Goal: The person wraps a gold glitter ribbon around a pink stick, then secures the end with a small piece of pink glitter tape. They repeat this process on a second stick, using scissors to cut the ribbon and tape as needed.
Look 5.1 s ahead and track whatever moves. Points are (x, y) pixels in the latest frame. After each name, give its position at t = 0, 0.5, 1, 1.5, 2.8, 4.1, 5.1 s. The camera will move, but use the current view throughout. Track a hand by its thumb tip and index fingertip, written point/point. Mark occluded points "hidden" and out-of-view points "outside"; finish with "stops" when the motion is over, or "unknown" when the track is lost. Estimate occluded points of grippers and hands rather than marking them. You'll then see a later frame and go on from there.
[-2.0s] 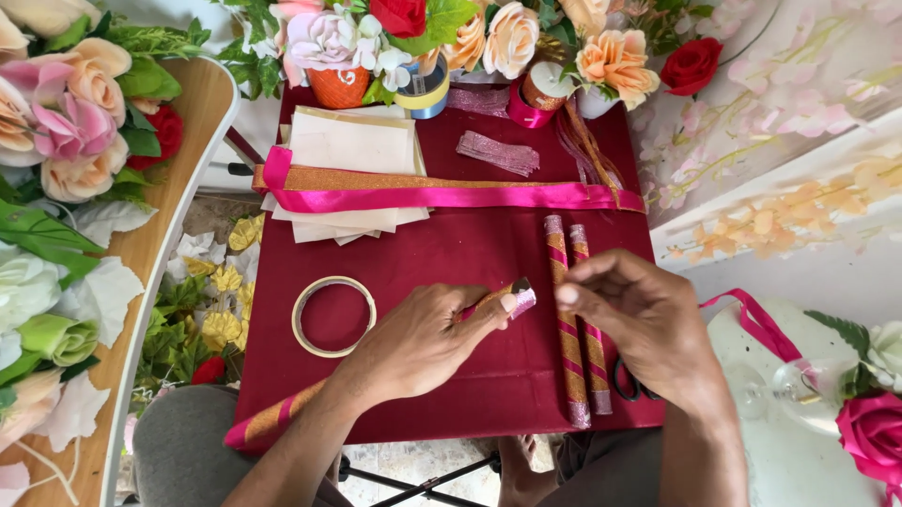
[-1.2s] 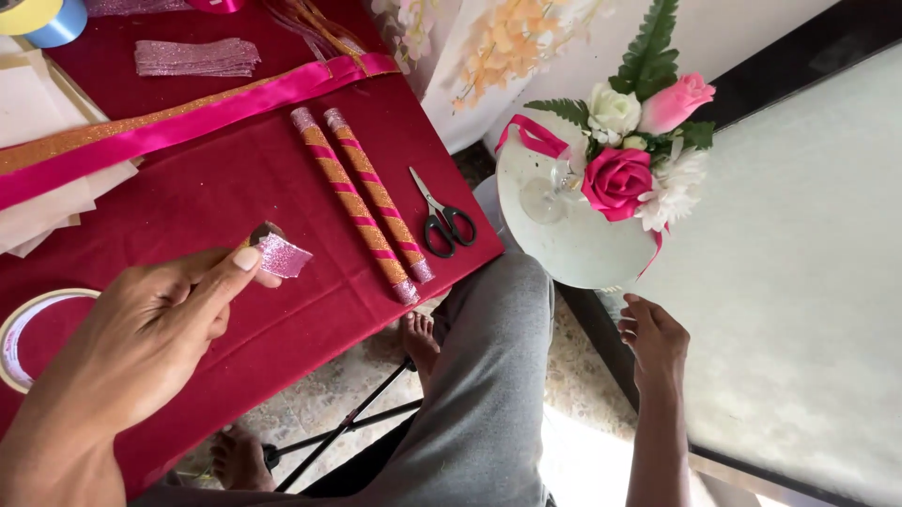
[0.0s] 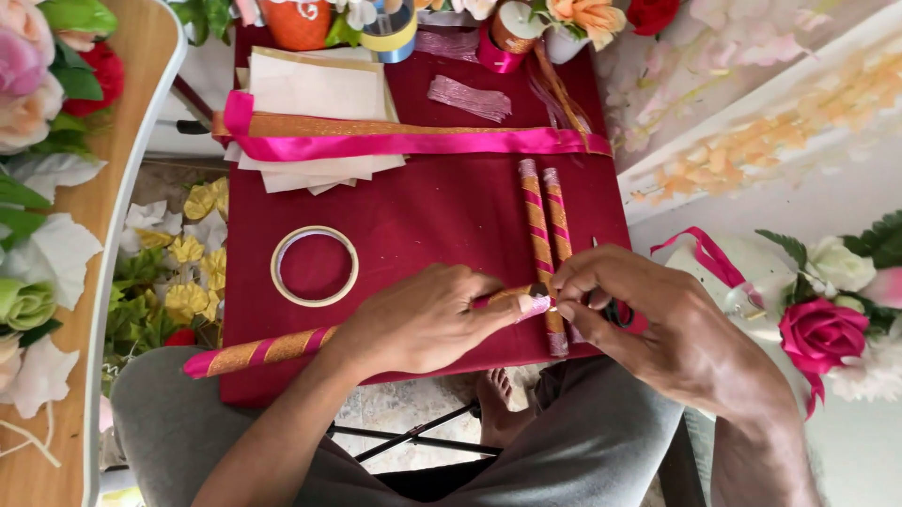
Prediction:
long gold and pink striped stick: (364, 335) (359, 329) (353, 334) (350, 330) (429, 309) (451, 321) (445, 318)
pink glitter ribbon piece: (534, 304) (530, 304) (532, 299) (525, 289) (508, 207) (526, 231) (516, 222)
left hand: (537, 297)/(478, 333) (530, 309)/(468, 324) (530, 299)/(465, 329) (524, 284)/(458, 324) (494, 199)/(479, 255) (515, 217)/(497, 277) (499, 209)/(495, 274)
right hand: (569, 316)/(553, 292) (535, 299)/(542, 291) (538, 297)/(527, 267) (532, 287)/(529, 281) (520, 217)/(520, 227) (519, 226)/(511, 224) (523, 228)/(506, 212)

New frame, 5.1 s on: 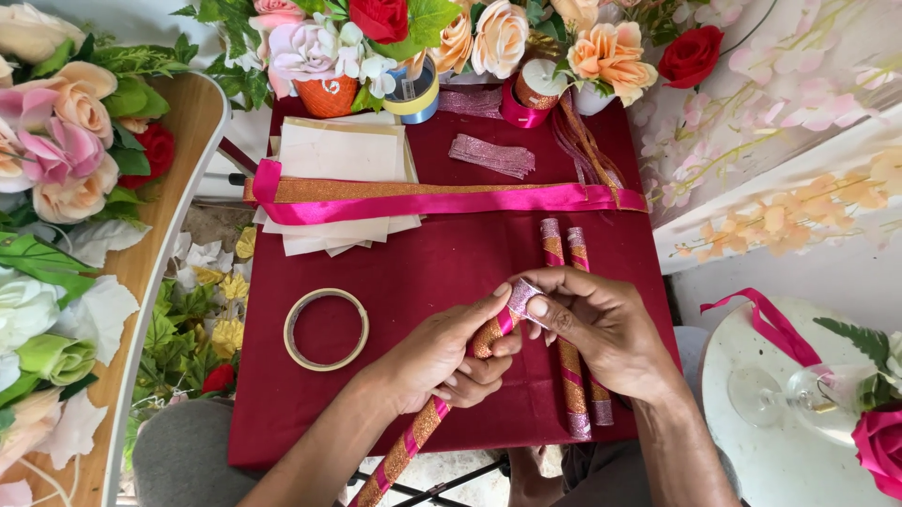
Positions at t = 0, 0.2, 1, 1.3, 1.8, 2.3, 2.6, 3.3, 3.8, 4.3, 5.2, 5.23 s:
long gold and pink striped stick: (443, 401) (452, 402) (444, 401) (439, 399) (442, 400) (447, 400) (457, 405) (449, 401) (449, 398) (453, 399) (470, 419) (470, 420)
pink glitter ribbon piece: (524, 297) (537, 292) (529, 285) (530, 278) (533, 280) (533, 290) (539, 292) (527, 284) (525, 283) (525, 289) (544, 299) (545, 300)
left hand: (504, 285)/(499, 353) (516, 298)/(528, 356) (515, 299)/(513, 348) (505, 284)/(511, 334) (508, 291)/(512, 340) (506, 295)/(511, 347) (507, 292)/(519, 358) (512, 282)/(514, 338) (504, 275)/(508, 334) (502, 284)/(509, 338) (531, 318)/(546, 355) (531, 317)/(545, 356)
right hand: (531, 305)/(515, 285) (543, 301)/(528, 276) (538, 295)/(535, 307) (545, 295)/(541, 302) (544, 292)/(541, 300) (541, 297)/(530, 284) (544, 303)/(527, 294) (538, 295)/(534, 299) (537, 293)/(534, 299) (536, 298)/(532, 305) (548, 311)/(536, 299) (548, 313)/(536, 300)

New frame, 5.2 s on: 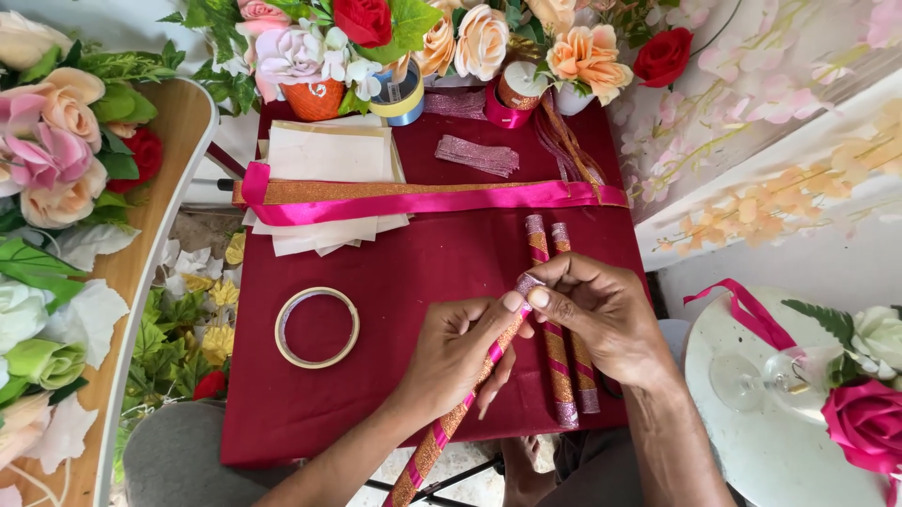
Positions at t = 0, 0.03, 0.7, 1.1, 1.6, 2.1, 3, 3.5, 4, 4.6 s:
long gold and pink striped stick: (459, 404) (460, 406) (469, 466) (461, 467) (460, 470) (460, 484) (449, 445) (451, 443) (446, 447) (412, 371)
pink glitter ribbon piece: (528, 287) (529, 288) (575, 365) (565, 357) (570, 360) (581, 365) (540, 313) (541, 312) (546, 322) (353, 216)
left hand: (516, 304)/(532, 342) (516, 304)/(531, 343) (562, 369)/(551, 412) (556, 359)/(547, 406) (561, 362)/(553, 410) (570, 370)/(558, 418) (533, 317)/(510, 374) (533, 317)/(518, 372) (532, 329)/(534, 383) (348, 236)/(396, 261)
right hand: (533, 299)/(521, 288) (532, 300)/(521, 288) (623, 410)/(620, 382) outside outside outside (557, 324)/(554, 330) (555, 321)/(555, 324) (556, 335)/(537, 327) outside/(432, 479)

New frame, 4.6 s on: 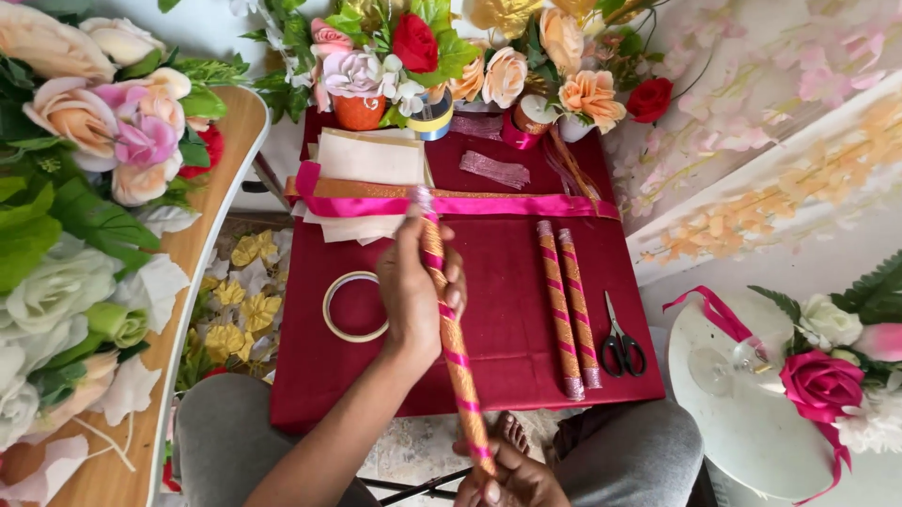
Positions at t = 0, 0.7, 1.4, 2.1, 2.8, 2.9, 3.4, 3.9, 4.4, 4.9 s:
long gold and pink striped stick: (452, 338) (483, 391) (430, 308) (437, 312) (449, 311) (448, 313) (438, 313) (431, 312) (441, 303) (437, 309)
pink glitter ribbon piece: (420, 200) hidden hidden hidden hidden hidden (371, 421) (320, 376) (330, 344) (326, 355)
pink glitter ribbon piece: hidden hidden hidden (487, 165) (510, 130) (509, 132) (544, 217) (560, 276) (554, 279) (553, 280)
left hand: (415, 216)/(451, 239) (563, 297)/(579, 358) (437, 204)/(467, 241) (449, 211)/(477, 247) (468, 214)/(491, 247) (470, 213)/(494, 246) (485, 225)/(495, 261) (513, 278)/(505, 274) (536, 277)/(539, 250) (549, 276)/(544, 259)
right hand: (479, 488)/(457, 445) (572, 266)/(584, 306) (484, 171)/(489, 157) (494, 158)/(493, 155) (504, 146)/(507, 138) (508, 141)/(515, 135) (553, 216)/(553, 210) (566, 278)/(566, 273) (557, 279)/(557, 286) (556, 283)/(562, 288)

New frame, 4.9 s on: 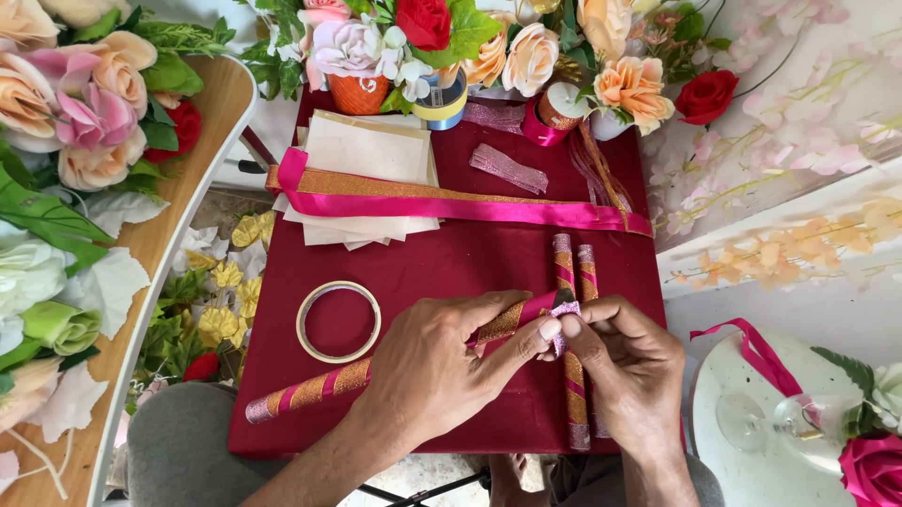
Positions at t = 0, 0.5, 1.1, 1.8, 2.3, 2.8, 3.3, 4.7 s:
long gold and pink striped stick: (409, 355) (407, 357) (408, 356) (375, 358) (382, 367) (386, 366) (364, 371) (379, 395)
pink glitter ribbon piece: (258, 411) (253, 412) (255, 407) (210, 405) (216, 416) (224, 414) (226, 411) (210, 415)
pink glitter ribbon piece: (561, 324) (558, 327) (559, 330) (545, 334) (546, 341) (551, 341) (531, 340) (567, 397)
left hand: (554, 331)/(551, 300) (547, 324)/(545, 299) (548, 329)/(547, 303) (536, 327)/(505, 343) (545, 342)/(514, 356) (547, 343)/(513, 358) (519, 354)/(490, 317) (553, 409)/(518, 400)
right hand: (565, 323)/(571, 329) (570, 321)/(571, 337) (568, 321)/(567, 337) (562, 357)/(562, 332) (564, 342)/(556, 343) (563, 338)/(557, 343) (680, 467)/(676, 460) outside

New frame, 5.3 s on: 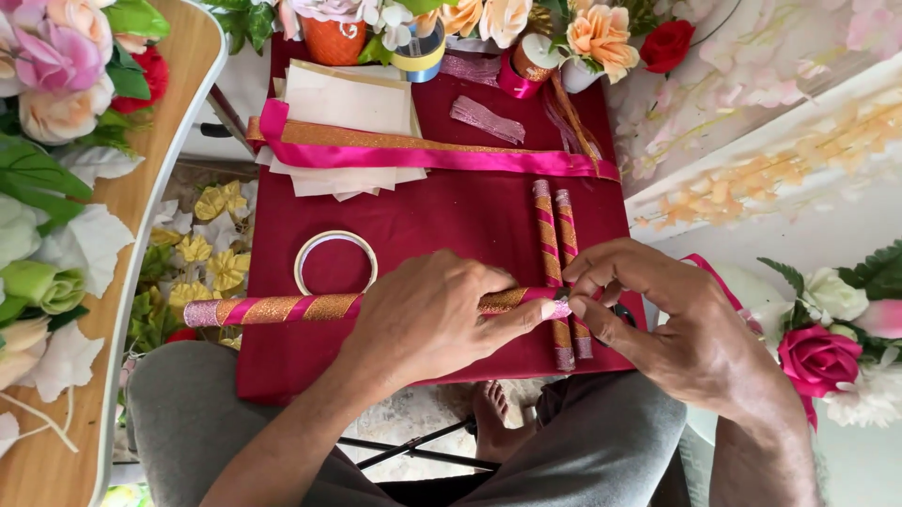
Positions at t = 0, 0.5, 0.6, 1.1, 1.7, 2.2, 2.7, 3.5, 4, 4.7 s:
long gold and pink striped stick: (375, 306) (371, 305) (371, 305) (363, 311) (399, 309) (437, 290) (447, 304) (474, 315) (481, 328) (478, 319)
pink glitter ribbon piece: (202, 314) (198, 314) (199, 314) (181, 330) (241, 375) (308, 391) (367, 404) hidden hidden hidden
pink glitter ribbon piece: (558, 308) (553, 310) (552, 310) (561, 303) (551, 262) (540, 216) (529, 203) (535, 220) (545, 230) (535, 219)
left hand: (554, 312)/(475, 327) (557, 311)/(463, 326) (558, 311)/(467, 326) (551, 305)/(485, 318) (541, 257)/(502, 303) (521, 208)/(493, 272) (513, 200)/(502, 259) (524, 213)/(519, 273) (538, 231)/(521, 293) (519, 212)/(499, 277)
right hand: (577, 308)/(570, 298) (562, 308)/(569, 300) (563, 310)/(573, 306) (562, 274)/(568, 305) (554, 270)/(544, 244) (546, 228)/(545, 245) (536, 210)/(535, 228) (543, 231)/(534, 191) (547, 234)/(534, 227) (544, 224)/(547, 241)

